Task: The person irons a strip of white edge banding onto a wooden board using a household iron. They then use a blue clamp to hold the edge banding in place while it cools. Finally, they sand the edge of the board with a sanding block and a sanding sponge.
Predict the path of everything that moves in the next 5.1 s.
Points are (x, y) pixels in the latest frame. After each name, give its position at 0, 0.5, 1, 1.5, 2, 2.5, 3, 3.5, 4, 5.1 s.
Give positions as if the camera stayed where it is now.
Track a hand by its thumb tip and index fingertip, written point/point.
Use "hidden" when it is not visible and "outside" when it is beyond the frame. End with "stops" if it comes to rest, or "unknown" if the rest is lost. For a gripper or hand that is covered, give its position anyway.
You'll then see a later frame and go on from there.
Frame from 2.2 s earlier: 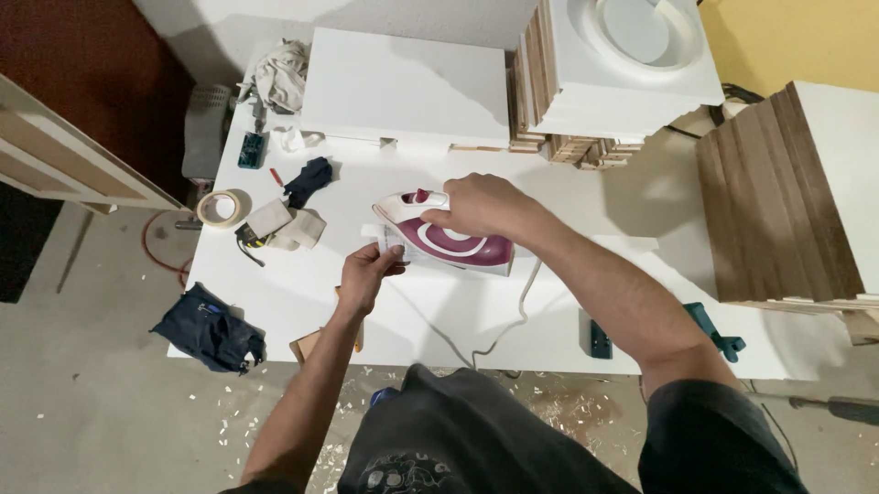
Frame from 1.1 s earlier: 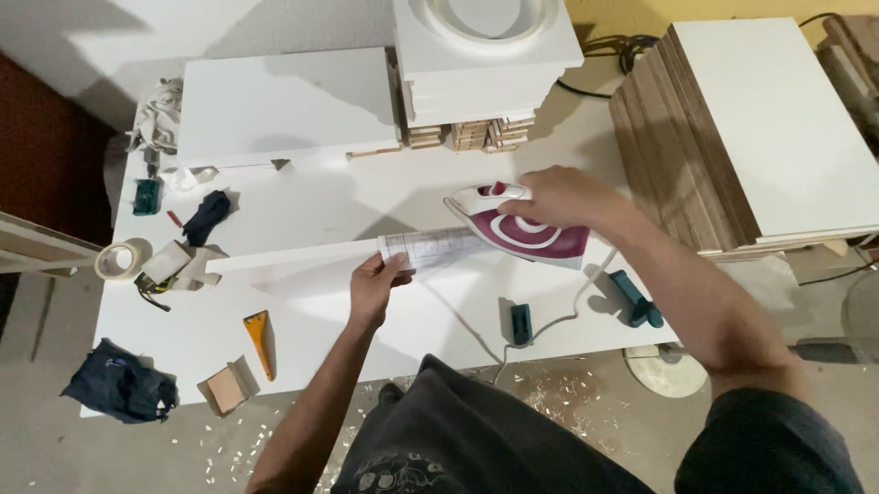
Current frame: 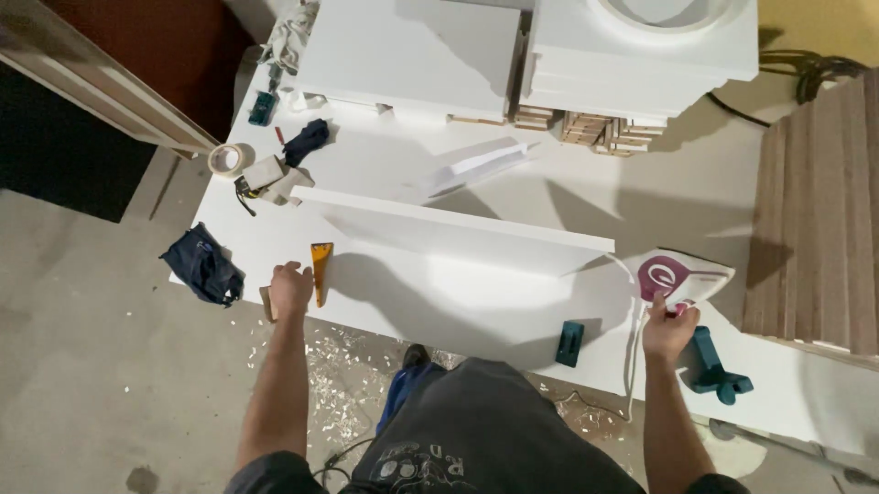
purple and white iron: (679, 279) (652, 278) stops
tan cork sanding block: (269, 302) (274, 276) (279, 251) (497, 302) (608, 242) (536, 222) (364, 198) (324, 190) (539, 223) (496, 230)
worn piece of sandpaper: hidden hidden (296, 249) (518, 290) (522, 301) stops
left hand: (306, 271)/(299, 269) (305, 287)/(291, 283) (280, 252)/(272, 251) (457, 285)/(452, 271) (347, 212)/(330, 187) (358, 214)/(337, 189) (374, 222)/(354, 197) (367, 221)/(351, 197) (353, 215)/(328, 193) (355, 216)/(330, 198)
right hand: (660, 296)/(677, 310) (646, 321)/(650, 326) (477, 325)/(480, 322) (487, 325)/(492, 280) (600, 259)/(617, 236) (522, 246)/(549, 222) (348, 218)/(371, 188) (309, 216)/(332, 187) (523, 244)/(541, 220) (491, 244)/(502, 219)

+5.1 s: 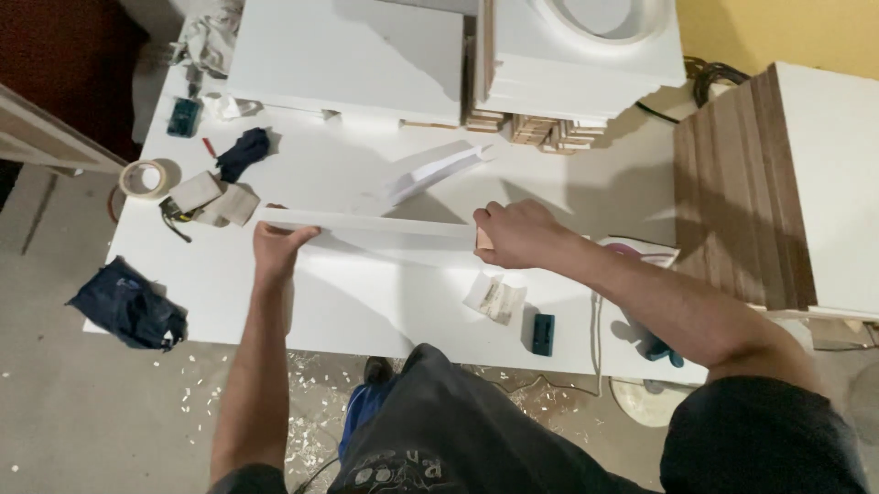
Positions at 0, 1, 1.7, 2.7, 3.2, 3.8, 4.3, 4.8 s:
white laminated board: (426, 242) (439, 244) (411, 238) (440, 237) (447, 246) (412, 242) (403, 238) (400, 237)
tan cork sanding block: (483, 236) (342, 225) (585, 240) (371, 229) (271, 215) (581, 238) (568, 310) (566, 308)
left hand: (325, 234)/(295, 217) (337, 237)/(312, 209) (316, 232)/(288, 218) (330, 238)/(306, 214) (332, 237)/(311, 216) (321, 237)/(292, 223) (311, 234)/(293, 217) (302, 232)/(285, 211)
right hand: (482, 251)/(487, 224) (338, 239)/(343, 206) (580, 257)/(590, 233) (369, 248)/(368, 213) (263, 238)/(274, 202) (572, 259)/(581, 231) (555, 311)/(568, 293) (647, 317)/(637, 325)

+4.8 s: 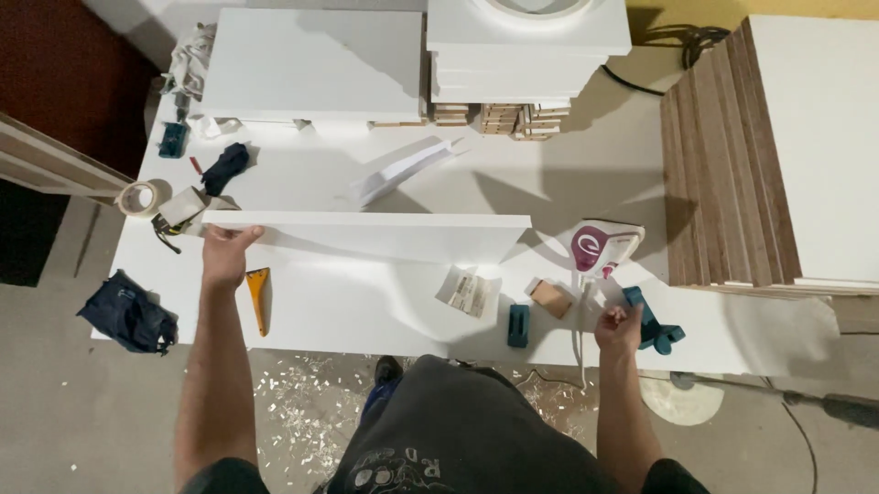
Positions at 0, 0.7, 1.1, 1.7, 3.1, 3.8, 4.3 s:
white laminated board: (368, 235) (378, 236) (395, 239) (352, 245) (334, 242) (374, 238) (402, 237)
large teal clamp-like end cutter: (651, 322) (561, 298) (251, 253) (227, 232) (209, 215) (171, 340) (316, 177)
left hand: (264, 234)/(247, 215) (249, 231)/(236, 215) (257, 230)/(248, 220) (237, 247)/(221, 218) (197, 207)/(210, 223) (130, 352)/(177, 299) (324, 151)/(354, 140)
right hand: (639, 303)/(628, 312) (518, 299)/(524, 299) (271, 272)/(258, 241) (238, 252)/(224, 230) (204, 247)/(235, 210) (314, 231)/(317, 212) (486, 237)/(505, 216)

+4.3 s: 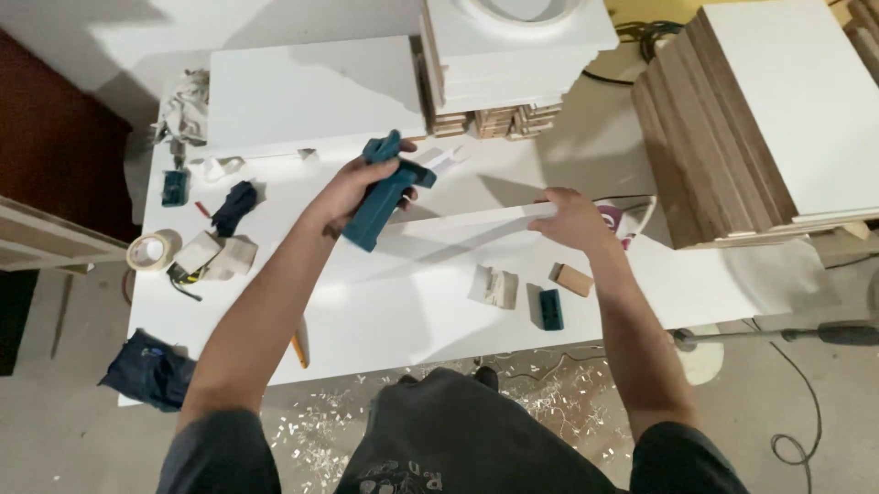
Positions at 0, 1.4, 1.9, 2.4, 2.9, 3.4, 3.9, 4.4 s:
white laminated board: (446, 240) (432, 233) (415, 239) (410, 243) (417, 242) (404, 240) stops
worn piece of sandpaper: (492, 287) (492, 287) (492, 287) (492, 287) (492, 287) (492, 287) (492, 287) (528, 271)
large teal clamp-like end cutter: (383, 189) (532, 198) (540, 206) (550, 207) (557, 205) (655, 298) (642, 280) (648, 279)
left hand: (397, 161)/(414, 150) (571, 201)/(563, 183) (530, 221)/(522, 194) (531, 224)/(528, 199) (550, 234)/(547, 174) (525, 225)/(530, 184) (443, 234)/(443, 196) (348, 251)/(342, 210)
right hand: (528, 226)/(541, 204) (526, 226)/(540, 221) (531, 224)/(542, 222) (564, 196)/(560, 186) (558, 185)/(560, 181) (669, 283)/(667, 281) (668, 281)/(689, 282) (492, 310)/(512, 286)

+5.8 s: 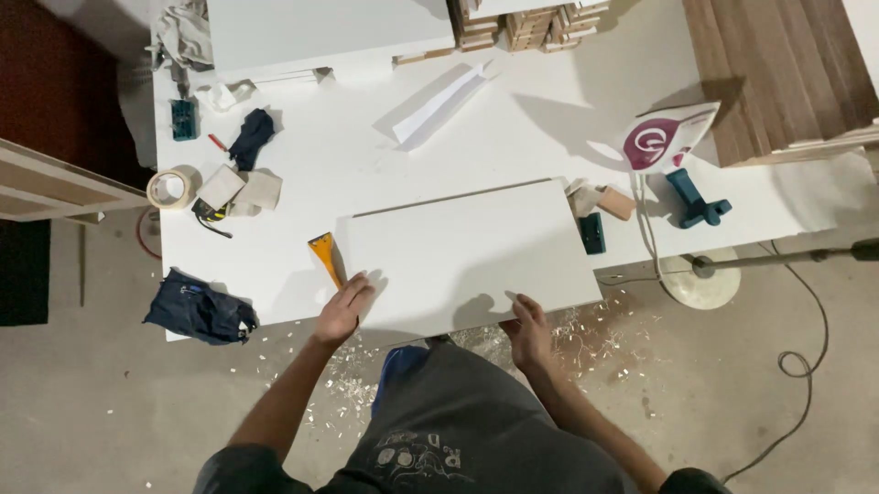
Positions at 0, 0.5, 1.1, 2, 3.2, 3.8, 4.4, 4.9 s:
white laminated board: (470, 262) (463, 258) (466, 259) (458, 262) (454, 257) (459, 252) stops
worn piece of sandpaper: (582, 196) (582, 196) (582, 196) (582, 196) (569, 185) (571, 188) (582, 178) (561, 167)
left hand: (361, 301)/(374, 288) (356, 307)/(373, 283) (357, 203)/(365, 199) (346, 193)/(344, 188) (338, 191)/(339, 188) (461, 318)/(490, 301) (484, 320)/(509, 310) (490, 315)/(509, 307)
right hand: (518, 302)/(521, 295) (502, 303)/(510, 296) (501, 310)/(526, 325) (473, 307)/(485, 316) (562, 195)/(571, 192) (561, 205)/(576, 195) (560, 200)/(586, 188) (587, 224)/(606, 214)

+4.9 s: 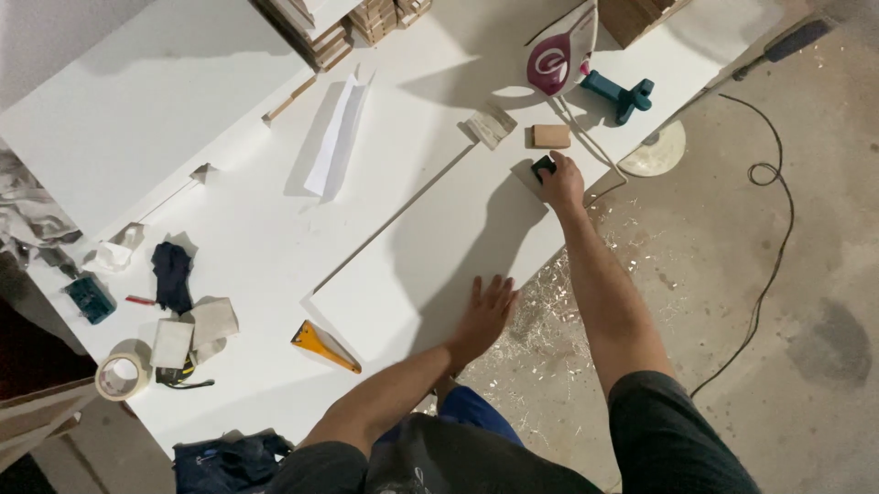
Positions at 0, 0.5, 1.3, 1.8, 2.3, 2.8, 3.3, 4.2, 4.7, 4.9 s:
tan cork sanding block: (551, 136) (551, 136) (551, 136) (551, 136) (551, 136) (551, 136) (551, 136) (518, 130) (529, 310) (513, 353)
worn piece of sandpaper: (490, 125) (490, 125) (490, 125) (490, 125) (490, 125) (490, 125) (490, 125) (495, 136) (547, 280) (531, 317)
small teal edge trimmer: (545, 170) (569, 251) (421, 424) (403, 414) (439, 382) (560, 268) (589, 200) (570, 194) stops
left hand: (506, 311)/(519, 293) (465, 306)/(462, 260) (464, 311)/(462, 271) (463, 312)/(460, 270) (464, 311)/(463, 271) (462, 313)/(469, 277) (467, 310)/(474, 275) (464, 311)/(472, 276) (459, 305)/(463, 274) (456, 301)/(457, 275)
right hand: (540, 170)/(552, 150) (573, 240)/(576, 234) (424, 415)/(438, 403) (408, 404)/(424, 394) (444, 368)/(455, 363) (559, 254)/(564, 257) (582, 199)/(587, 191) (508, 139)/(521, 129) (558, 285)/(530, 274) (541, 329)/(510, 310)

